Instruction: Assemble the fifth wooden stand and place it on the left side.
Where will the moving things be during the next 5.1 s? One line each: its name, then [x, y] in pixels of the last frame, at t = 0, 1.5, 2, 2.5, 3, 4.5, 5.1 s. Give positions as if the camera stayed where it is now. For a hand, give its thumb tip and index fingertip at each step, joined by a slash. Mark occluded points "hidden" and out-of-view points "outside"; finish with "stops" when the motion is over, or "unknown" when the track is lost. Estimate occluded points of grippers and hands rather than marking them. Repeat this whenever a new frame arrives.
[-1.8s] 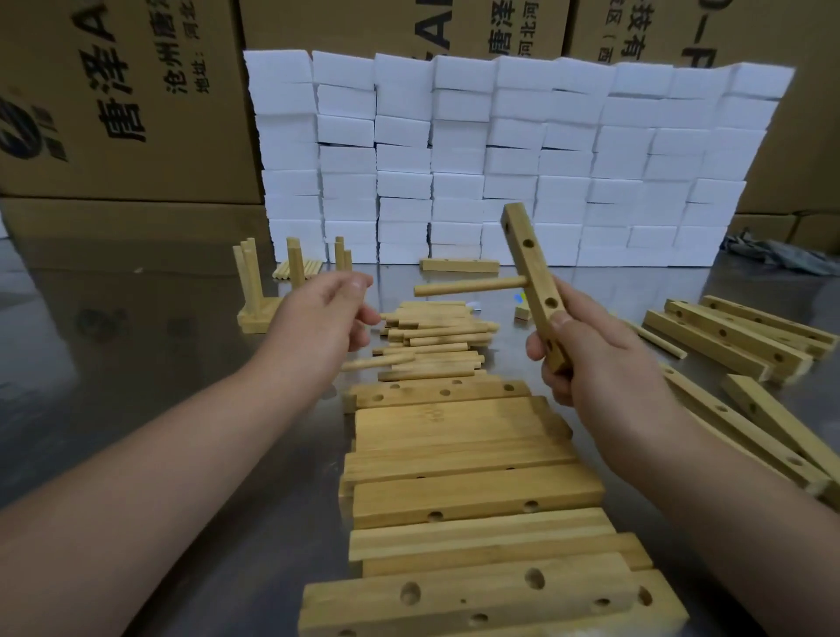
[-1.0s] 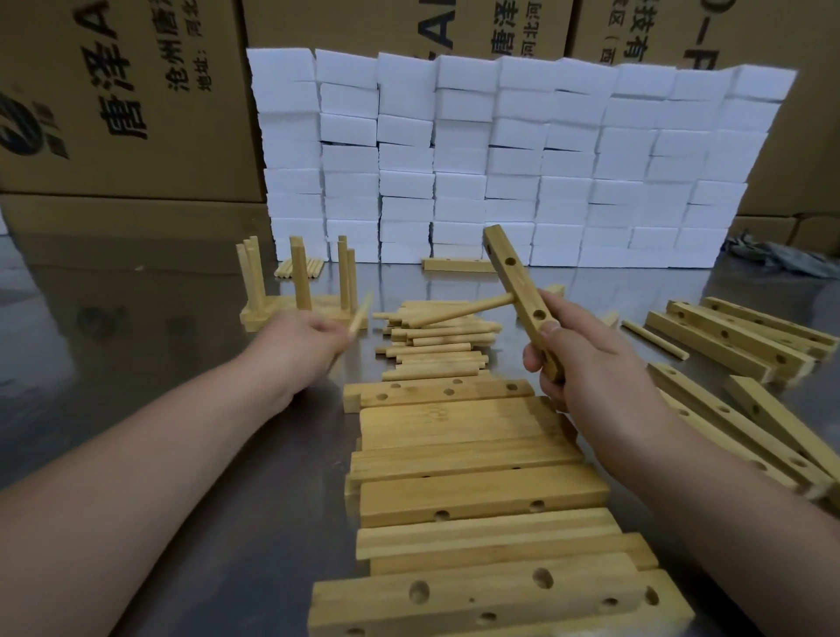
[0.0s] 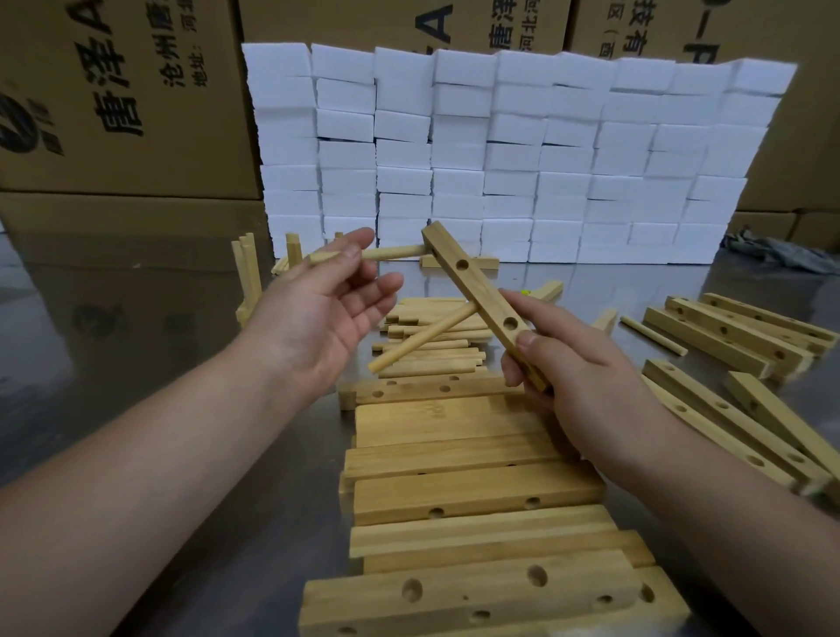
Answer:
drilled wooden bar with peg: [483, 302] [498, 295] [494, 300] [494, 298] [496, 300] [585, 265] [568, 256]
wooden dowel: [373, 253] [414, 272] [415, 276] [400, 284] [413, 279] [541, 184] [511, 171]
left hand: [357, 245]/[373, 232] [388, 277]/[410, 292] [382, 277]/[399, 307] [372, 258]/[403, 284] [391, 281]/[404, 305] [403, 361]/[407, 365] [436, 296]/[456, 309]
right hand: [513, 323]/[484, 275] [521, 310]/[503, 275] [517, 322]/[484, 276] [529, 307]/[491, 282] [528, 306]/[495, 294] [571, 299]/[542, 281] [556, 291]/[524, 267]

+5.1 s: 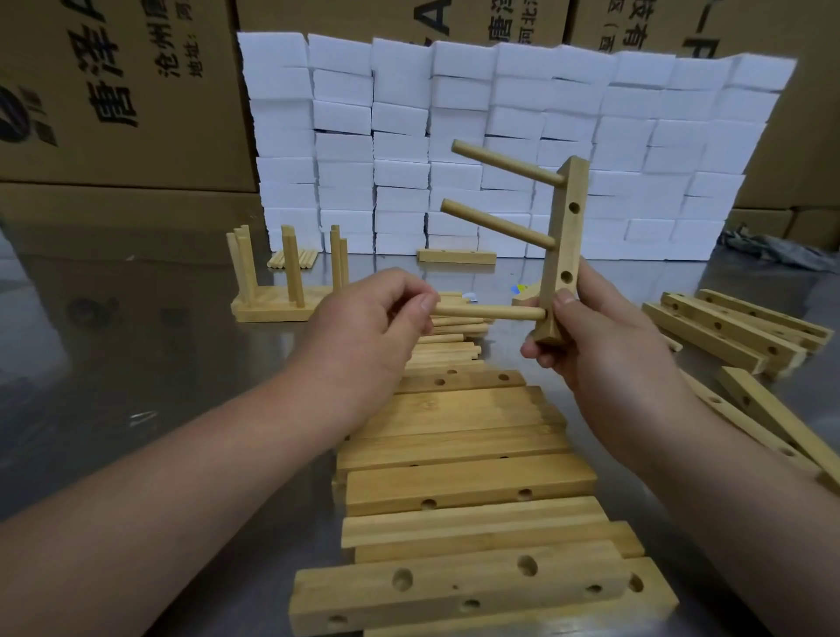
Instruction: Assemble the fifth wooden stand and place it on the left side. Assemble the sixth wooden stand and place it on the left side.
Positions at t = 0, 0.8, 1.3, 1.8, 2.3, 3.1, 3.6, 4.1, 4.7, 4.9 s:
drilled wooden bar with peg: [563, 250] [551, 256] [530, 253] [529, 245] [544, 254] [486, 309] [381, 295] [286, 330] [299, 318] [305, 314]
wooden dowel: [507, 163] [492, 173] [466, 166] [444, 177] [465, 179] [397, 235] [303, 251] [223, 282] [238, 272] [246, 270]
wooden dowel: [488, 311] [491, 318] [487, 320] [486, 336] [495, 299] [479, 233] [368, 240] [281, 284] [288, 275] [293, 272]
left hand: [431, 288]/[450, 302] [453, 311]/[478, 304] [471, 308]/[480, 305] [470, 311]/[442, 372] [386, 252]/[414, 281] [408, 315]/[411, 269] [333, 309]/[336, 307] [231, 333]/[218, 312] [251, 309]/[233, 314] [256, 304]/[239, 310]
right hand: [551, 285]/[520, 260] [549, 285]/[516, 302] [532, 289]/[501, 286] [523, 298]/[507, 252] [569, 279]/[548, 248] [566, 280]/[567, 320] [579, 278]/[519, 301] [563, 283]/[513, 303] [543, 294]/[510, 307] [544, 294]/[513, 307]

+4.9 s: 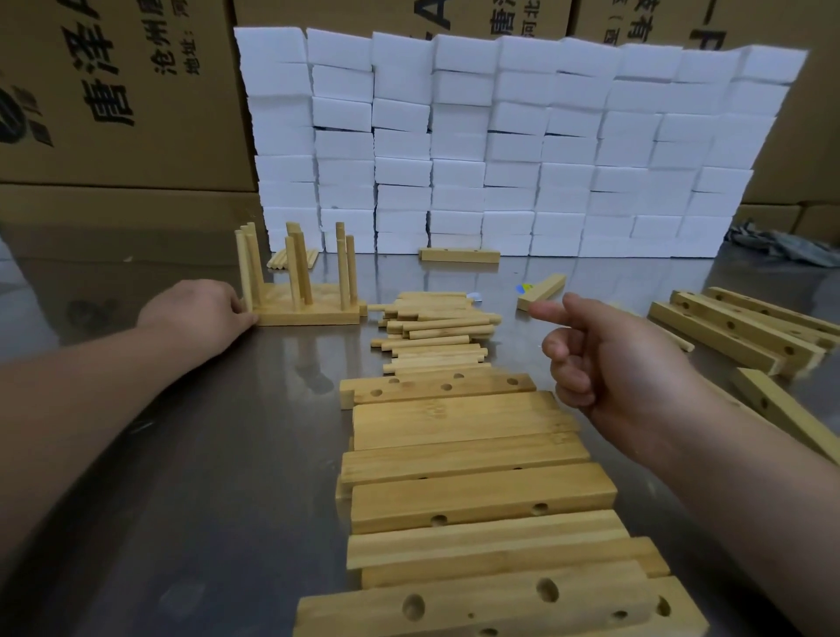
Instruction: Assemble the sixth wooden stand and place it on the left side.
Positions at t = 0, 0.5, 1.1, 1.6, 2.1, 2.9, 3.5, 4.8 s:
drilled wooden bar with peg: [306, 317] [320, 304] [293, 309] stops
wooden dowel: [244, 272] [260, 264] stops
wooden dowel: [293, 273] [307, 264] stops
drilled wooden bar: hidden hidden hidden hidden [571, 385] [594, 321] [561, 345] [553, 359]
wooden dowel: hidden hidden hidden hidden [396, 303] [437, 235] [438, 289] [434, 298]
left hand: [255, 307]/[238, 312] [265, 298]/[242, 302] [395, 308]/[407, 300] [401, 326]/[406, 323] [371, 298]/[382, 301] [369, 210]/[384, 236] [380, 281]/[405, 285] [416, 304]/[435, 285]
right hand: [554, 295]/[521, 309] [550, 302]/[518, 313] [551, 316]/[533, 324] [566, 332]/[552, 317] [597, 364]/[576, 331] [598, 263]/[554, 298] [530, 336]/[496, 244] [532, 326]/[476, 253]

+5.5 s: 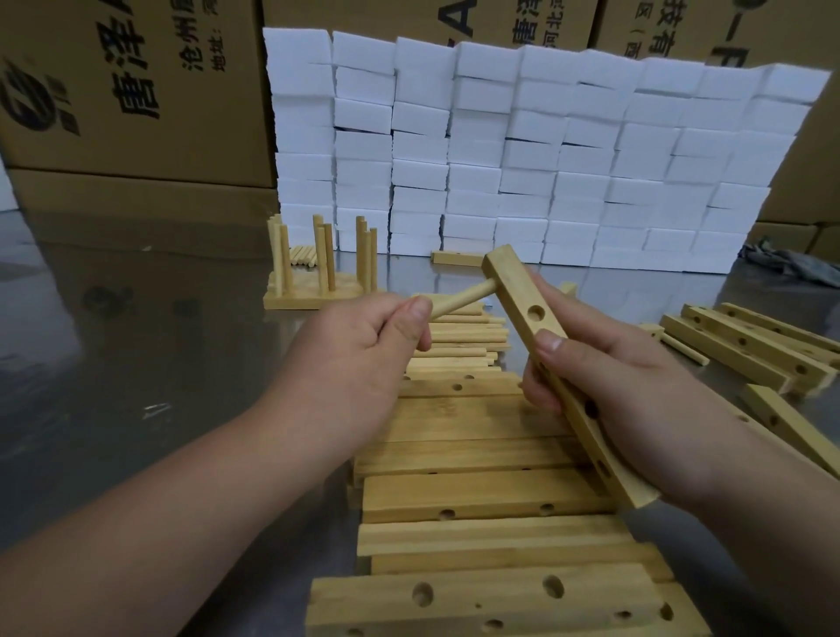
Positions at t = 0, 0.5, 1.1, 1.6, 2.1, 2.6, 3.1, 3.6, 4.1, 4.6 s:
drilled wooden bar: [564, 372] [494, 301] [568, 279] [553, 286] [550, 289] [545, 292] [550, 288] [523, 280] [519, 280] [515, 286]
wooden dowel: [453, 301] [397, 259] [499, 197] [476, 215] [469, 223] [460, 233] [468, 224] [428, 220] [420, 224] [415, 234]
wooden dowel: hidden hidden hidden [451, 356] [442, 361] [445, 357] [438, 317] [454, 293] [445, 291] [451, 298]
left hand: [420, 293]/[429, 347] [358, 254]/[394, 289] [393, 318]/[427, 352] [405, 328]/[428, 360] [412, 354]/[425, 359] [407, 346]/[428, 365] [415, 316]/[415, 309] [420, 293]/[418, 289] [408, 295]/[424, 268] [417, 300]/[434, 301]
right hand: [541, 329]/[496, 240] [514, 336]/[476, 325] [585, 292]/[553, 322] [571, 301]/[541, 331] [568, 303]/[537, 328] [562, 307]/[533, 328] [565, 304]/[535, 328] [542, 302]/[505, 269] [536, 314]/[504, 266] [534, 324]/[501, 266]

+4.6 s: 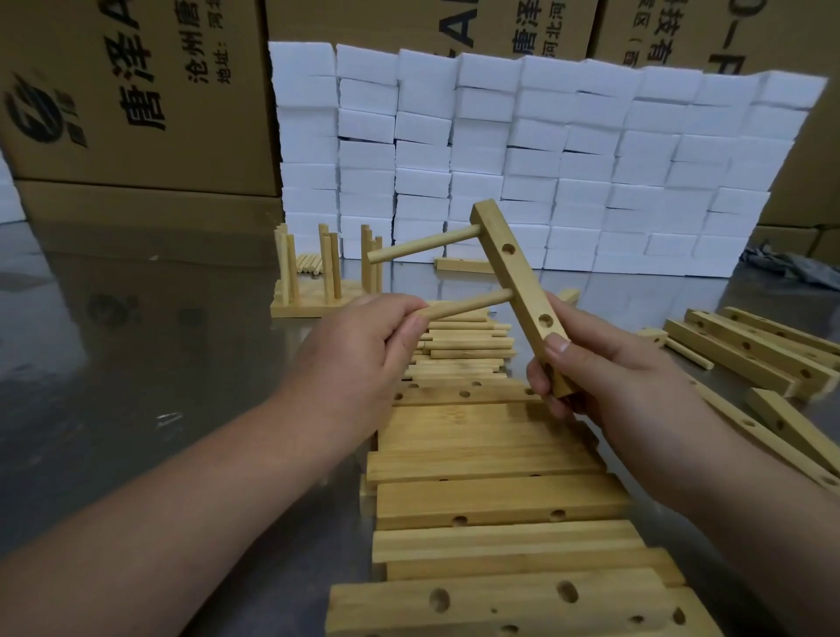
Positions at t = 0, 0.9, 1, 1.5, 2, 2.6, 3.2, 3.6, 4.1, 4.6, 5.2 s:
drilled wooden bar: [522, 294] [564, 282] [579, 286] [582, 312] [581, 308] [570, 273] [548, 272] [547, 269] [538, 270] [571, 244] [512, 327]
wooden dowel: [424, 244] [484, 223] [516, 211] [545, 231] [527, 235] [505, 194] [471, 199] [471, 193] [453, 203] [481, 168] [402, 241]
wooden dowel: [459, 306] [497, 283] [522, 264] [547, 258] [533, 264] [498, 248] [472, 261] [469, 260] [457, 272] [489, 243] [491, 247]
wooden dowel: hidden hidden hidden [438, 361] [425, 360] [499, 334] [486, 335] [488, 339] [489, 349] [501, 323] [603, 247]
left hand: [427, 309]/[442, 309] [369, 284]/[410, 313] [382, 307]/[421, 355] [396, 325]/[412, 370] [407, 351]/[414, 373] [463, 346]/[487, 300] [466, 336]/[486, 318] [466, 331]/[482, 336] [478, 345]/[474, 378] [415, 270]/[437, 296] [432, 330]/[422, 272]
right hand: [541, 331]/[509, 275] [577, 308]/[556, 267] [590, 306]/[563, 284] [596, 312]/[563, 314] [595, 310]/[563, 316] [552, 322]/[526, 312] [542, 326]/[516, 286] [535, 340]/[511, 277] [539, 337]/[517, 273] [582, 307]/[586, 245] [569, 313]/[569, 340]

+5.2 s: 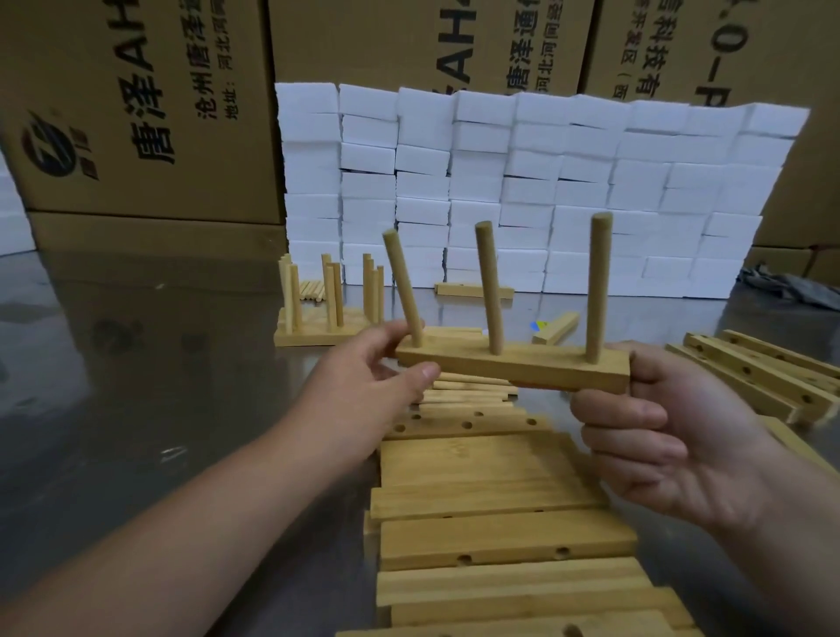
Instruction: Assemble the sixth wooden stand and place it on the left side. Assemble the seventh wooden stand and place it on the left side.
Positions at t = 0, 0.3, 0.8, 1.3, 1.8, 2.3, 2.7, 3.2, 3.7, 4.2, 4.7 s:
drilled wooden bar: [512, 364] [504, 366] [296, 358] [321, 351] [333, 340] stops
wooden dowel: [404, 288] [398, 316] [233, 311] [267, 311] [282, 301] stops
wooden dowel: [490, 286] [482, 305] [295, 310] [316, 311] [328, 301] stops
wooden dowel: [597, 286] [582, 292] [348, 314] [364, 311] [373, 302] stops
left hand: [434, 362]/[423, 305] [431, 375]/[432, 354] [249, 356]/[238, 352] [281, 348]/[263, 342] [294, 335]/[280, 335] [291, 331]/[276, 333] [376, 337]/[396, 372] [408, 365]/[428, 403] [415, 356]/[440, 388] [424, 372]/[445, 386] [430, 389]/[433, 414]
right hand: [567, 348]/[568, 376] [600, 321]/[602, 375] [607, 354]/[583, 357] [581, 370]/[564, 364] [575, 369]/[559, 371] [571, 370]/[555, 372] [550, 370]/[538, 382] [520, 385]/[500, 378] [517, 391]/[498, 377] [515, 393]/[499, 379] [534, 385]/[507, 363]

